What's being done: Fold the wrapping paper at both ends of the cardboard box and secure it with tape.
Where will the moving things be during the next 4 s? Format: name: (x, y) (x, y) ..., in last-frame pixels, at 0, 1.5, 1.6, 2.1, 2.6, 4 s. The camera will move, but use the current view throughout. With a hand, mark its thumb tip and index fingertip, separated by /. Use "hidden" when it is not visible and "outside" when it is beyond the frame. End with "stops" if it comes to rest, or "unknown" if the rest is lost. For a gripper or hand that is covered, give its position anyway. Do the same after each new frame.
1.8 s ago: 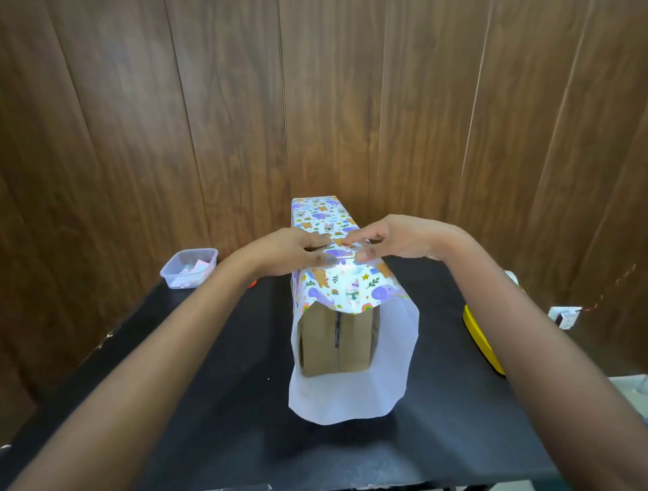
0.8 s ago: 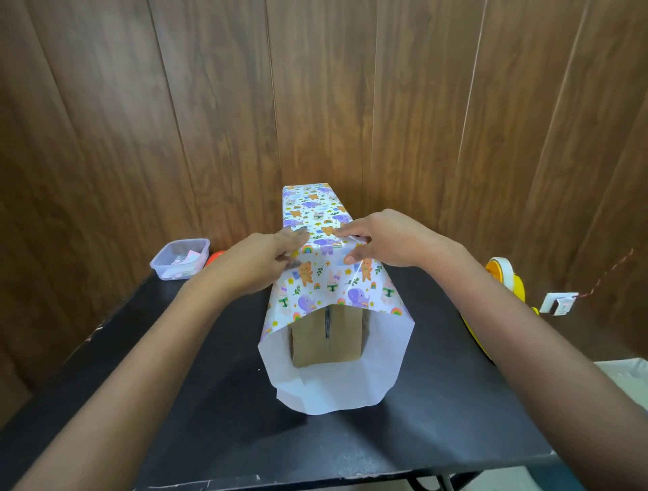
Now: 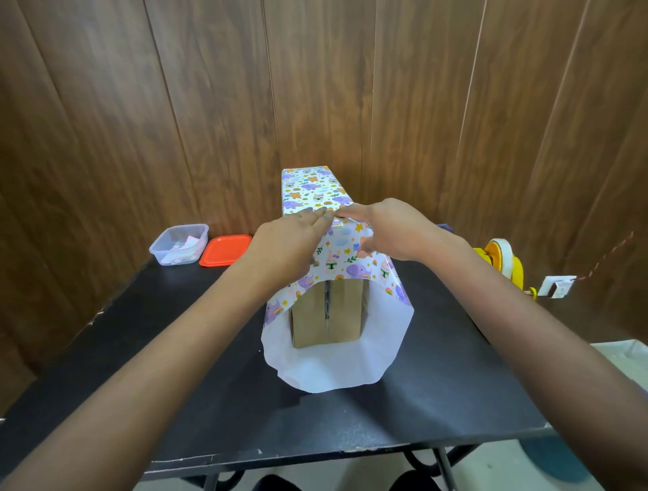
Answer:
left hand: (312, 245)/(334, 194) (298, 262)/(351, 232) (295, 263)/(348, 233) (297, 266)/(348, 237) (295, 263)/(344, 235) (308, 246)/(357, 220)
right hand: (358, 245)/(331, 205) (525, 274)/(532, 282) (520, 284)/(528, 293) (526, 294)/(524, 296) (518, 302)/(513, 305) (328, 277)/(333, 302)

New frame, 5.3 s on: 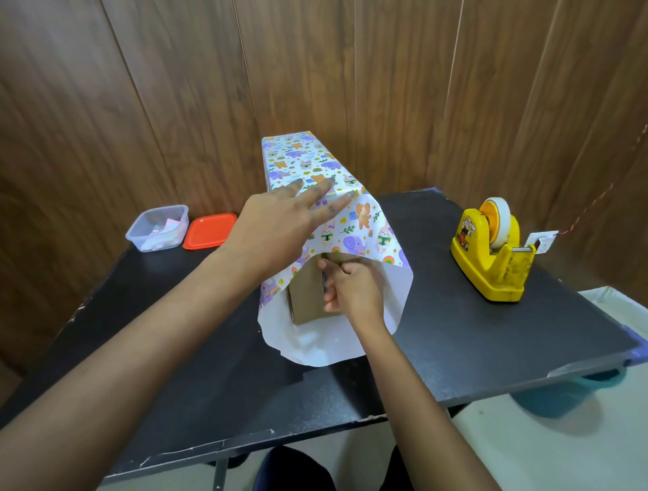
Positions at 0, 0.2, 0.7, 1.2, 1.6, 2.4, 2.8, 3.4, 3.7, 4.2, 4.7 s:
cardboard box in patterned wrapping paper: (317, 229) (318, 230) (311, 232) (294, 242) (347, 187) (317, 220) (318, 218) (323, 214) stops
left hand: (293, 225)/(348, 190) (297, 225)/(346, 183) (295, 216)/(309, 167) (228, 207)/(231, 185) (275, 257)/(278, 239) (280, 334)/(288, 326) (237, 190)/(252, 189) (316, 198)/(318, 161) (310, 196)/(316, 157) (305, 197)/(323, 157) (304, 198)/(323, 156)
right hand: (323, 261)/(325, 282) (323, 274)/(333, 298) (391, 246)/(384, 268) (368, 231)/(356, 243) (394, 128)/(401, 137) (316, 176)/(300, 178) (314, 179)/(315, 177) (333, 197)/(316, 168) (349, 204)/(322, 167) (358, 206)/(326, 164) (356, 204)/(329, 161)

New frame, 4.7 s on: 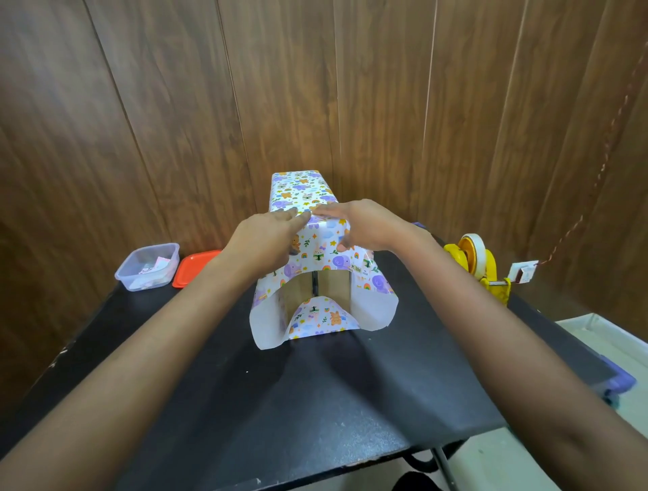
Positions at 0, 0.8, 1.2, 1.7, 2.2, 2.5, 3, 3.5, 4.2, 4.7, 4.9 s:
left hand: (291, 238)/(309, 199) (293, 239)/(310, 200) (293, 240)/(307, 200) (291, 240)/(306, 201) (301, 247)/(306, 203) (306, 248)/(309, 203) (310, 250)/(310, 205) (314, 254)/(306, 207) stops
right hand: (341, 243)/(314, 203) (495, 256)/(507, 271) (490, 264)/(503, 268) (493, 288)/(490, 293) (489, 293)/(486, 292) (494, 290)/(487, 294) (492, 317)/(491, 312) (352, 283)/(346, 265) (333, 269)/(339, 270) (325, 266)/(322, 293) (326, 273)/(323, 293)

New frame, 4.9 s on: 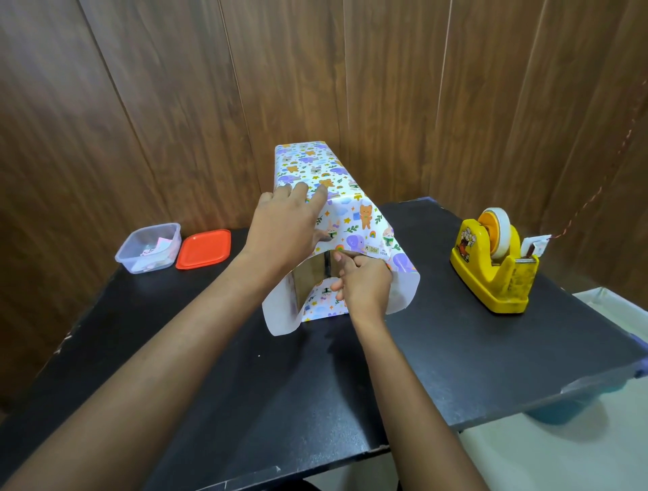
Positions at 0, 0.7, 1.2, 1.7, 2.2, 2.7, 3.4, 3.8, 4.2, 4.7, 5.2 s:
cardboard box in patterned wrapping paper: (325, 227) (315, 226) (306, 249) (315, 262) (314, 256) stops
left hand: (330, 228)/(320, 177) (319, 223)/(299, 178) (215, 238)/(251, 254) (237, 266)/(272, 279) (253, 260)/(273, 254) (282, 299)/(282, 255) (281, 294)/(281, 256) (281, 293)/(279, 256) (286, 294)/(272, 249) (303, 300)/(273, 254) (313, 292)/(270, 256)
right hand: (340, 252)/(337, 273) (401, 245)/(389, 261) (376, 217)/(363, 232) (381, 241)/(373, 249) (384, 235)/(372, 245) (534, 243)/(529, 248) (518, 264)/(517, 265) (516, 265)/(516, 269) (511, 268)/(510, 271) (515, 267)/(510, 272) (495, 297)/(499, 292)

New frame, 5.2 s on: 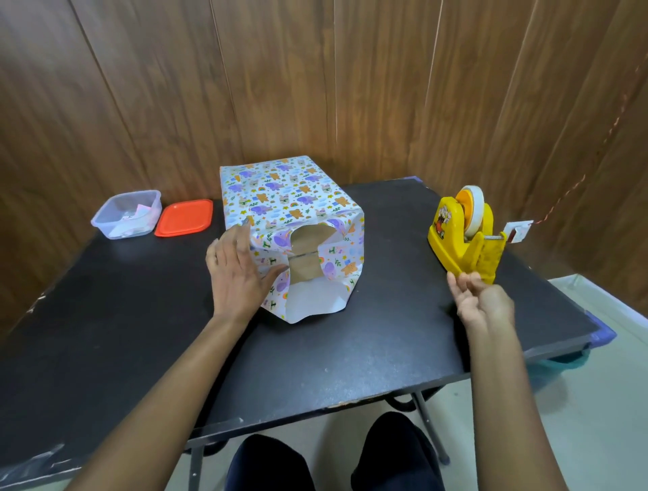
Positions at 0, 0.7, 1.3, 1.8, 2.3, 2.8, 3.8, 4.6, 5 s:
left hand: (287, 260)/(245, 222) (286, 257)/(246, 221) (283, 255)/(247, 221) (286, 256)/(253, 219) (285, 258)/(252, 219) (244, 231)/(271, 256) (225, 241)/(239, 240) (251, 252)/(251, 248) (254, 254)/(256, 256)
right hand: (464, 272)/(468, 267) (300, 268)/(297, 272) (298, 263)/(300, 265) (297, 264)/(306, 264) (321, 265)/(319, 268) (365, 193)/(348, 234) (340, 212)/(336, 229) (326, 239)/(322, 242) (320, 252)/(316, 253)

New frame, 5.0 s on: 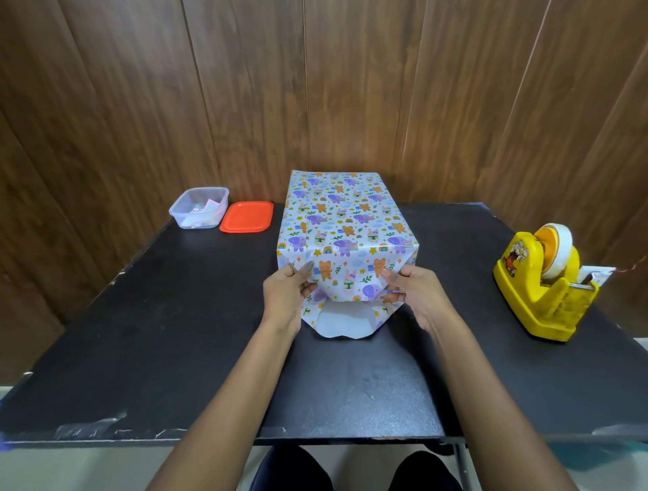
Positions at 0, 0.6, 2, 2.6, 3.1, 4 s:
left hand: (313, 264)/(315, 267) (308, 257)/(320, 263) (318, 272)/(321, 281) (309, 270)/(320, 272) (306, 262)/(308, 279) (313, 270)/(307, 281)
right hand: (378, 272)/(374, 273) (382, 263)/(376, 265) (333, 233)/(335, 239) (298, 246)/(284, 229) (317, 262)/(285, 236) (384, 280)/(384, 286)

